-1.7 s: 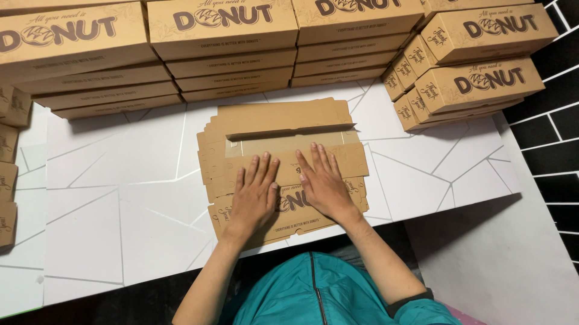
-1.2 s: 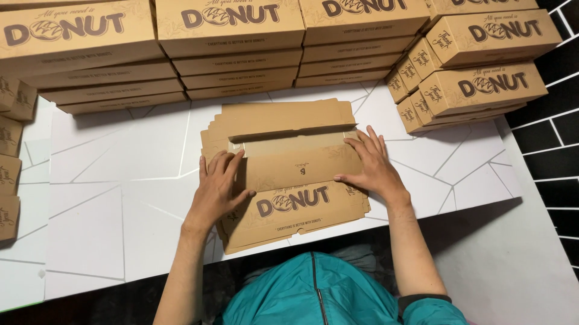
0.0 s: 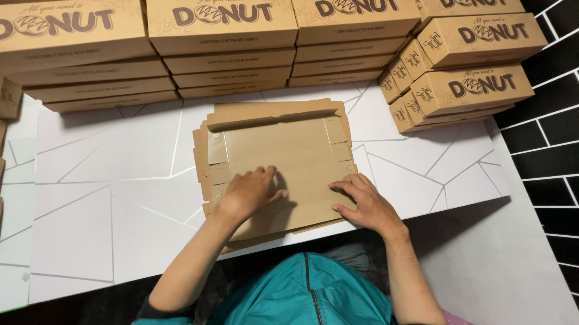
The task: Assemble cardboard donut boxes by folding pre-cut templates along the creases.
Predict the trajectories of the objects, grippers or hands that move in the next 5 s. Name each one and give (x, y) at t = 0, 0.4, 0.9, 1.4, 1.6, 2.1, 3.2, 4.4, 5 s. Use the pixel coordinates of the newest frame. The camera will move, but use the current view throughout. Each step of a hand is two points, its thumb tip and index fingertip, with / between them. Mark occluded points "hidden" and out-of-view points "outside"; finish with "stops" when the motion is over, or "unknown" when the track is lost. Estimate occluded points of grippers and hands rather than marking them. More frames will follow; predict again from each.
left hand: (281, 194)/(272, 174) (327, 132)/(318, 116) (320, 135)/(319, 113) (317, 138)/(316, 113) (318, 137)/(317, 114) (317, 135)/(317, 113) (317, 137)/(316, 110) (318, 145)/(316, 141) (315, 153)/(313, 125)
right hand: (334, 209)/(332, 189) (330, 210)/(327, 184) (328, 128)/(337, 112) (325, 126)/(320, 115) (323, 126)/(320, 111) (325, 125)/(321, 114) (324, 138)/(320, 140) (334, 131)/(323, 129) (367, 135)/(353, 136)

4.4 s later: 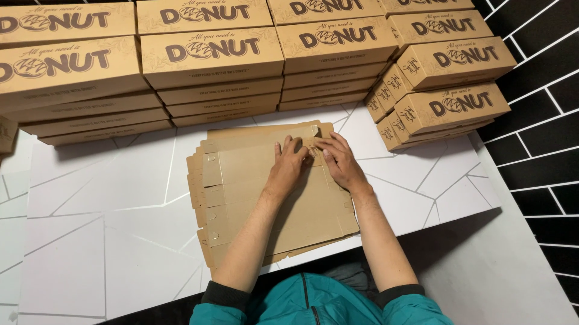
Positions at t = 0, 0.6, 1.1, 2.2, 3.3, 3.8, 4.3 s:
brown cardboard donut box template: (276, 190) (278, 188) (278, 184) (275, 184) (275, 183) stops
left hand: (310, 162)/(308, 159) (307, 171)/(304, 144) (300, 166)/(301, 159) (304, 184)/(311, 174) (304, 184)/(316, 171) (316, 200)/(309, 178) (311, 186)/(312, 161)
right hand: (324, 149)/(314, 147) (355, 151)/(343, 153) (350, 153)/(337, 154) (325, 166)/(315, 164) (327, 166)/(320, 177) (365, 171)/(348, 173) (335, 194)/(328, 183)

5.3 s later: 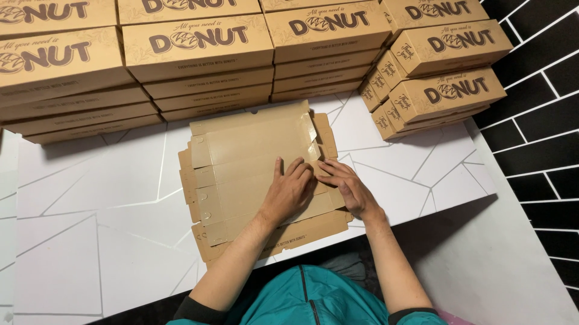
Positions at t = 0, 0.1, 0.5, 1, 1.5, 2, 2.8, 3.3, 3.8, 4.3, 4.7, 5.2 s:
left hand: (313, 185)/(311, 180) (310, 186)/(314, 172) (310, 187)/(316, 177) (310, 192)/(309, 179) (315, 194)/(327, 176) (321, 208)/(328, 176) (322, 209)/(327, 176) (321, 199)/(326, 176) (308, 188)/(324, 170) (215, 143)/(184, 128) (218, 152)/(218, 129) (215, 150)/(212, 128)
right hand: (339, 179)/(314, 177) (348, 181)/(322, 191) (348, 180)/(322, 192) (353, 200)/(341, 188) (329, 212)/(323, 210) (332, 202)/(328, 198) (330, 203)/(329, 196) (326, 201)/(328, 189) (316, 221)/(330, 177) (340, 191)/(333, 176) (260, 161)/(250, 142) (225, 144)/(218, 133)

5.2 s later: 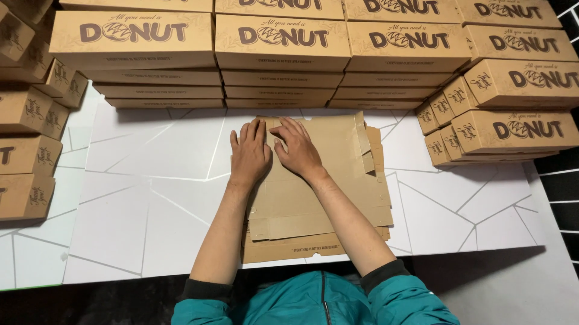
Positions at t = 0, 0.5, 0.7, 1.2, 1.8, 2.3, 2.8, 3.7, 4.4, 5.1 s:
left hand: (264, 145)/(264, 124) (264, 146)/(267, 127) (265, 146)/(268, 133) (264, 146)/(264, 122) (264, 155)/(246, 138) (266, 160)/(266, 140) (266, 163)/(267, 141) (275, 165)/(271, 164) (250, 162)/(241, 160) (271, 184)/(270, 173)
right hand: (276, 141)/(270, 130) (275, 141)/(273, 130) (275, 140)/(273, 121) (276, 140)/(271, 128) (287, 149)/(274, 138) (281, 158)/(270, 141) (284, 157)/(275, 157) (284, 160)/(279, 164) (281, 163)/(274, 159) (287, 175)/(274, 169)

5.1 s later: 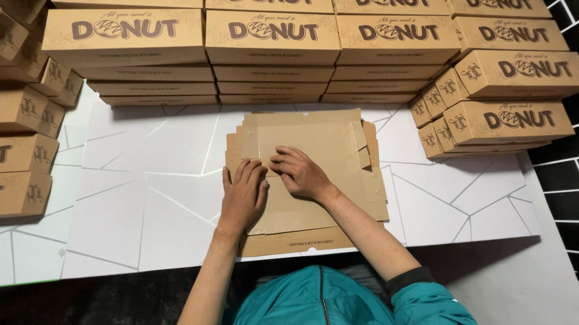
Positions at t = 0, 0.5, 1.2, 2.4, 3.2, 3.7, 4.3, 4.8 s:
left hand: (267, 181)/(266, 171) (266, 183)/(266, 167) (266, 186)/(269, 171) (265, 215)/(264, 198) (265, 204)/(269, 192) (260, 210)/(269, 194) (264, 216)/(269, 209) (277, 222)/(284, 204)
right hand: (283, 173)/(270, 166) (281, 184)/(271, 180) (283, 185)/(272, 181) (285, 186)/(269, 167) (286, 202)/(275, 203) (285, 201)/(275, 201) (284, 194)/(275, 192) (288, 180)/(276, 167)

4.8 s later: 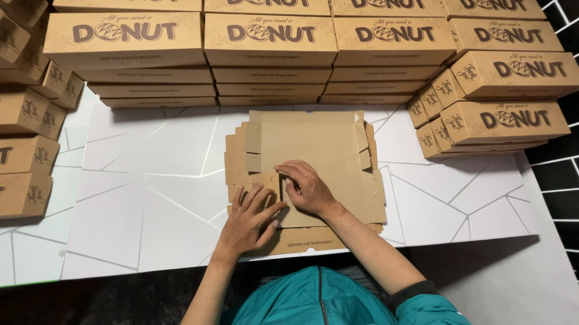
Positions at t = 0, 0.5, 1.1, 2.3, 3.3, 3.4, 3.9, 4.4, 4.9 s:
left hand: (276, 223)/(283, 205) (242, 219)/(248, 203) (240, 231)/(253, 210) (265, 208)/(261, 201) (266, 224)/(264, 202) (265, 220)/(261, 201) (263, 213)/(261, 199) (262, 207)/(262, 200) (249, 218)/(254, 201)
right hand: (287, 181)/(275, 168) (277, 201)/(274, 178) (277, 206)/(272, 180) (282, 226)/(273, 224) (279, 213)/(274, 209) (280, 228)/(273, 223) (280, 226)/(273, 223) (278, 208)/(273, 205) (291, 187)/(283, 184)

